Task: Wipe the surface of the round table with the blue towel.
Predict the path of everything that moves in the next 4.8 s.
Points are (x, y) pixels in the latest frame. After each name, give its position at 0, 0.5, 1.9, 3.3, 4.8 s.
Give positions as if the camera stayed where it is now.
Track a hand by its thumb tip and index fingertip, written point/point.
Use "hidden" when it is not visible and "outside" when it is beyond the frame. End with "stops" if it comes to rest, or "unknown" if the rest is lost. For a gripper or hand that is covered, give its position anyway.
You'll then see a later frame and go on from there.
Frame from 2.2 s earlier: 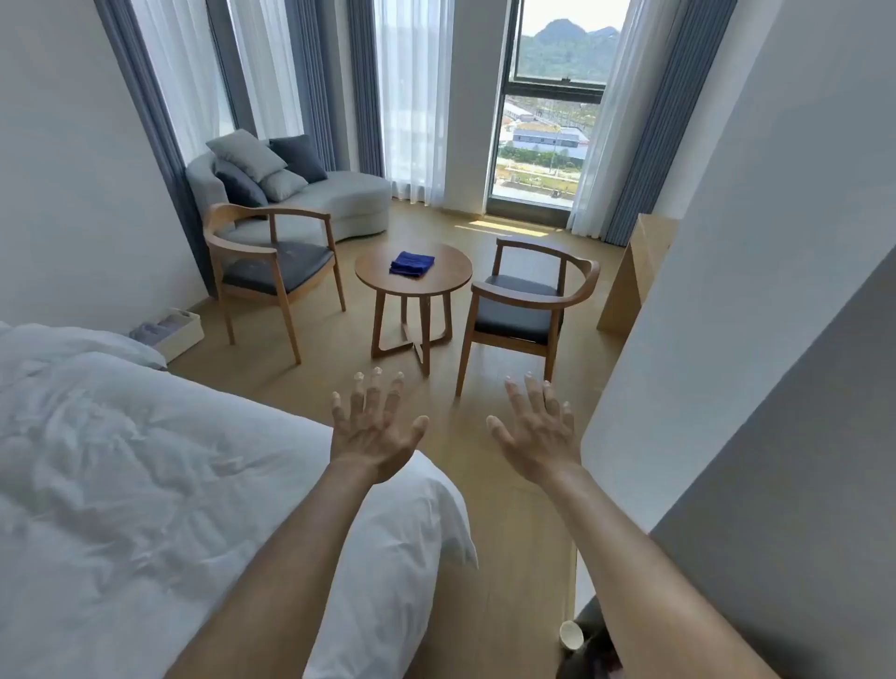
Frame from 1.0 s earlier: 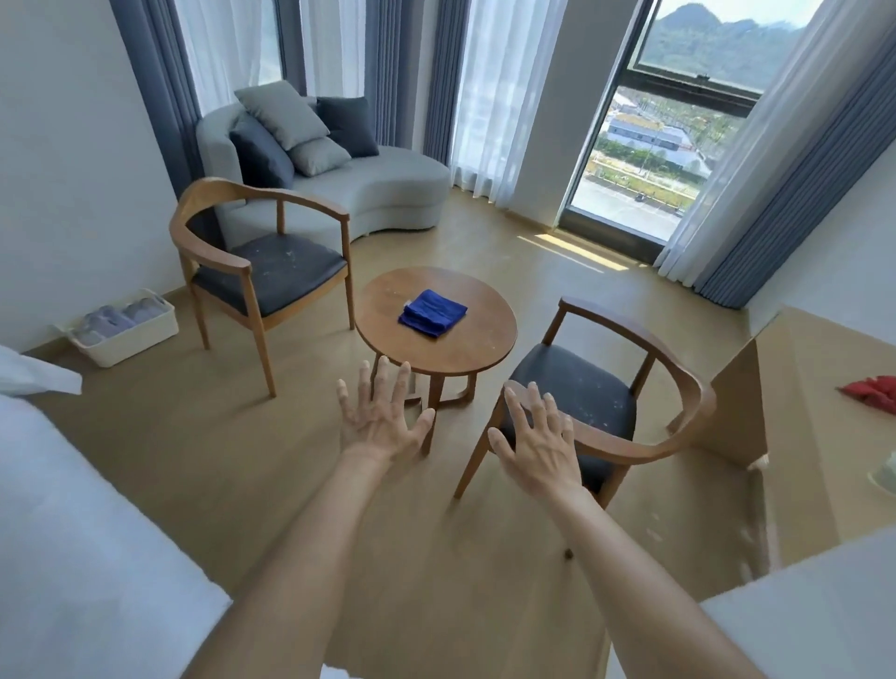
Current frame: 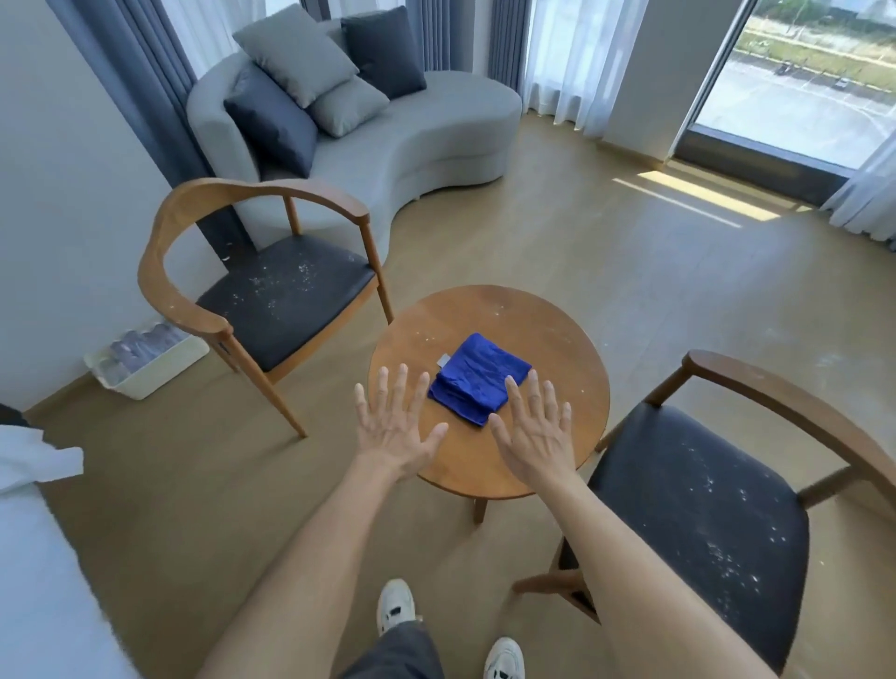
blue towel: (477, 377) (477, 377) (468, 394) (526, 415) (551, 462)
left hand: (442, 417)/(420, 365) (471, 341)/(476, 309) (436, 398)/(438, 391) (489, 368)/(493, 362) (486, 372)/(498, 355)
right hand: (494, 410)/(514, 373) (502, 354)/(527, 342) (472, 408)/(477, 405) (506, 406)/(532, 395) (534, 438)/(562, 445)

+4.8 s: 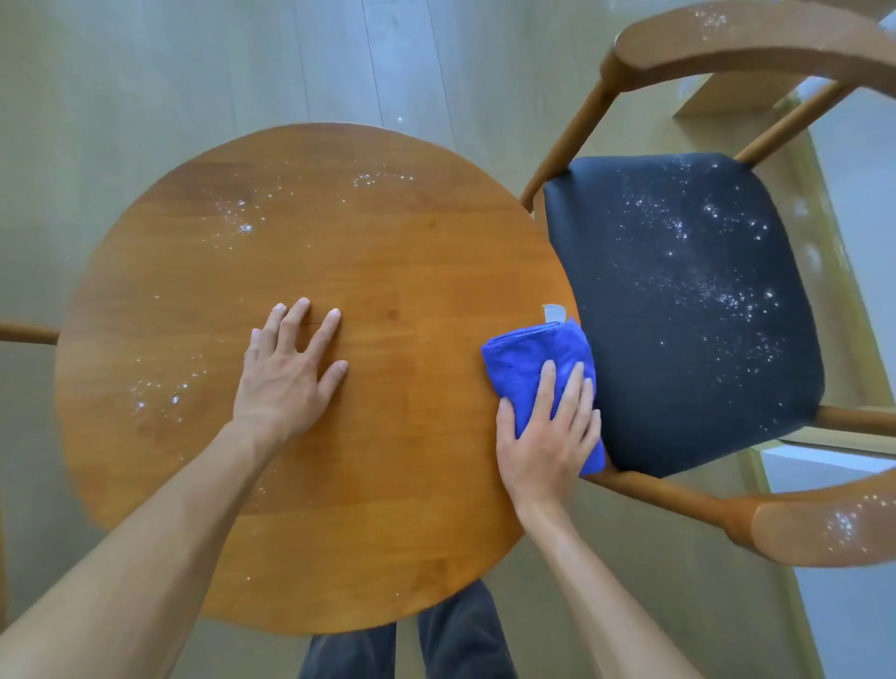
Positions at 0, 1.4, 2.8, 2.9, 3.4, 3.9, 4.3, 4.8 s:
blue towel: (543, 392) (523, 371) (342, 227) (332, 233) (345, 237) (160, 319) (242, 301) (84, 429)
left hand: (342, 358)/(330, 308) (332, 355)/(325, 308) (322, 351)/(318, 326) (295, 302)/(301, 292) (388, 229)/(374, 184) (218, 306)/(153, 262) (277, 314)/(263, 253) (116, 409)/(81, 378)
right hand: (510, 394)/(549, 366) (498, 392)/(515, 348) (308, 230)/(342, 195) (362, 218)/(370, 192) (440, 267)/(457, 232) (433, 266)/(454, 228) stops

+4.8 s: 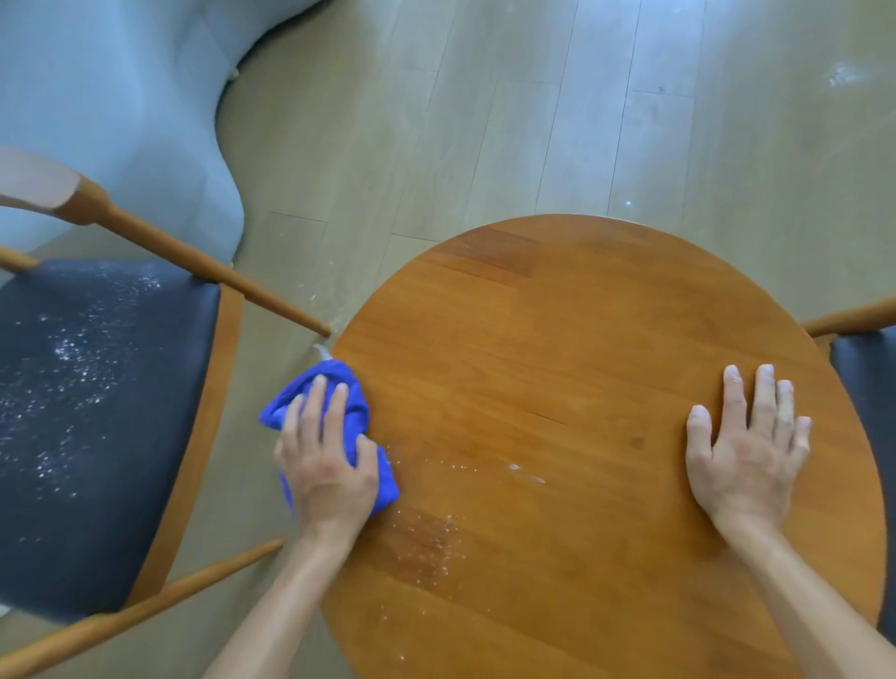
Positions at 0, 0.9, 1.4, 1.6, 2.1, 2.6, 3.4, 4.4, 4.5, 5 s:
blue towel: (330, 441) (396, 567) (577, 586) (361, 550) (711, 668) (381, 444) (686, 338) (626, 457) (641, 454) (636, 455)
left hand: (361, 434)/(341, 391) (439, 573)/(420, 513) (609, 630)/(625, 560) (396, 552)/(373, 504) outside/(784, 673) (418, 448)/(391, 404) (723, 373)/(738, 321) (684, 468)/(678, 415) (673, 419)/(678, 379) (468, 463)/(458, 406)
right hand: (703, 408)/(736, 371) (705, 413)/(738, 371) (707, 415)/(734, 372) (698, 415)/(735, 371) (716, 415)/(732, 370) (713, 424)/(736, 380) (708, 420)/(737, 383) (710, 420)/(734, 381) (696, 428)/(710, 396) (599, 494)/(625, 496)

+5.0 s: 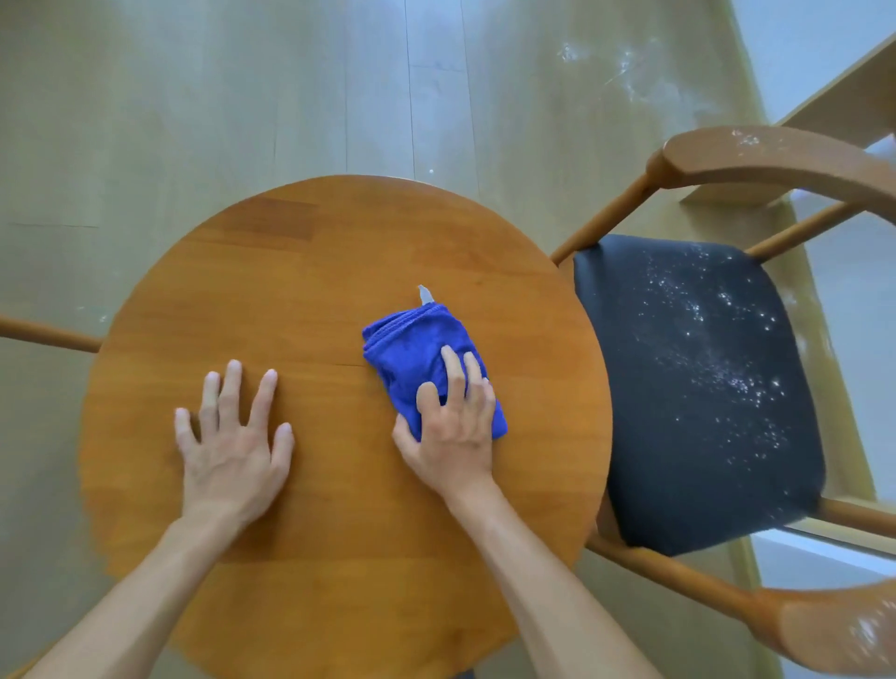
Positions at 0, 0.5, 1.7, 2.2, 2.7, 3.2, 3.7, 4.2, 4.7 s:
blue towel: (433, 375) (441, 425) (351, 595) (561, 454) (517, 404) (493, 255) (258, 243) (479, 328) (177, 489)
left hand: (284, 428)/(267, 378) (282, 428)/(265, 378) (280, 427)/(262, 376) (282, 425)/(261, 375) (284, 420)/(263, 376) (283, 428)/(269, 381) (286, 433)/(272, 385) (253, 417)/(251, 368) (34, 410)/(20, 366)
right hand: (410, 417)/(431, 412) (377, 454)/(415, 427) (320, 655)/(318, 583) (517, 457)/(557, 427) (502, 431)/(523, 376) (444, 242)/(501, 221) (264, 278)/(248, 227) (433, 324)/(483, 305) (160, 552)/(123, 483)

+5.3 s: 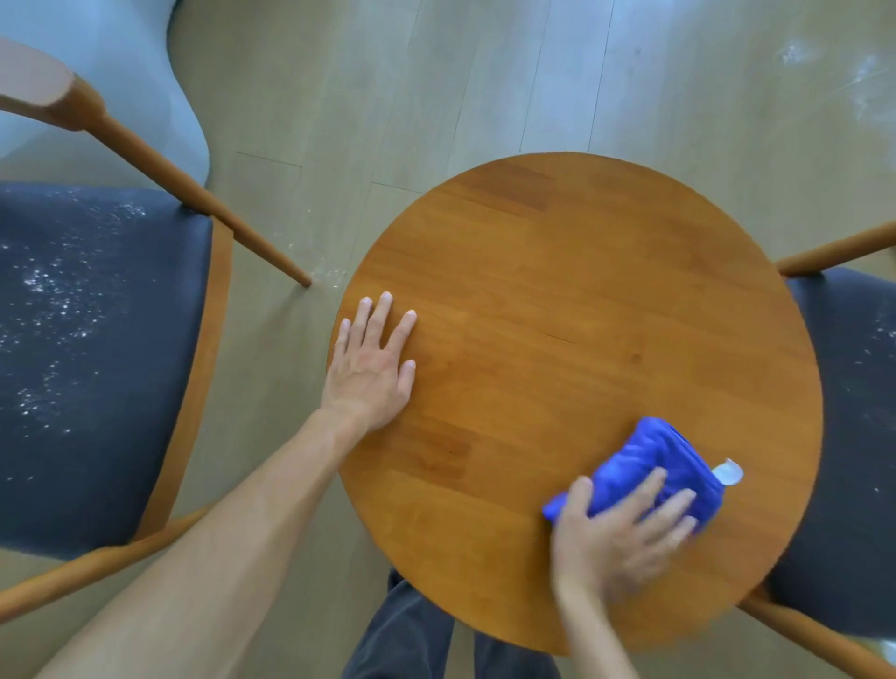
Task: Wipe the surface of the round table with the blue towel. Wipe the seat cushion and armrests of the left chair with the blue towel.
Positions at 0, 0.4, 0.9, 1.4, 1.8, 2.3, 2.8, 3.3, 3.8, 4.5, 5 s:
blue towel: (641, 490) (446, 554) (743, 480) (515, 471) (556, 501) (551, 497) (462, 502) outside outside outside outside
left hand: (410, 354)/(406, 306) (410, 356)/(405, 307) (410, 355)/(405, 307) (403, 368)/(401, 315) (515, 504)/(555, 446) (497, 484)/(508, 450) (341, 522)/(360, 422) outside outside outside outside
right hand: (574, 478)/(633, 462) (437, 607)/(428, 539) (690, 479)/(751, 465) (500, 522)/(500, 451) (553, 571)/(563, 485) (614, 553)/(588, 499) (472, 623)/(463, 369) outside outside outside outside

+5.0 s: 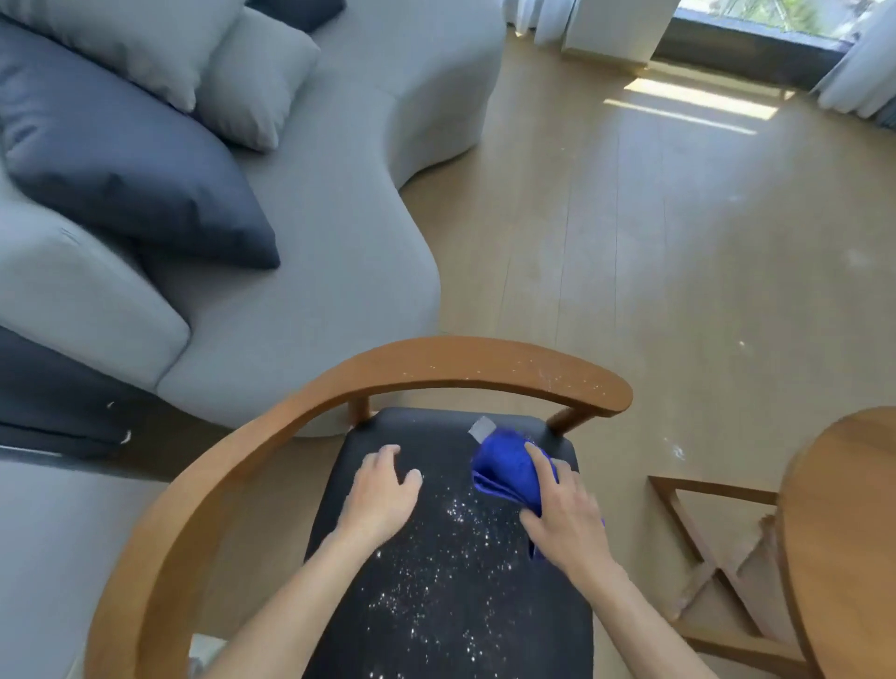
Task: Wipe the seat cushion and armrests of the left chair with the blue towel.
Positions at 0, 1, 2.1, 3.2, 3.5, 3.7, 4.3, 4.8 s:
blue towel: (515, 476) (459, 525) (455, 418) (506, 440) outside outside (545, 515) outside
left hand: (410, 464)/(393, 441) (361, 481)/(372, 445) (343, 485)/(370, 443) (349, 479)/(368, 444) (350, 479)/(369, 444) (349, 479)/(368, 444) (347, 481)/(367, 446) (345, 487)/(369, 445)
right hand: (523, 503)/(532, 437) (480, 555)/(464, 530) (453, 428)/(459, 397) (518, 458)/(515, 429) outside outside (561, 548)/(556, 513) outside/(553, 666)

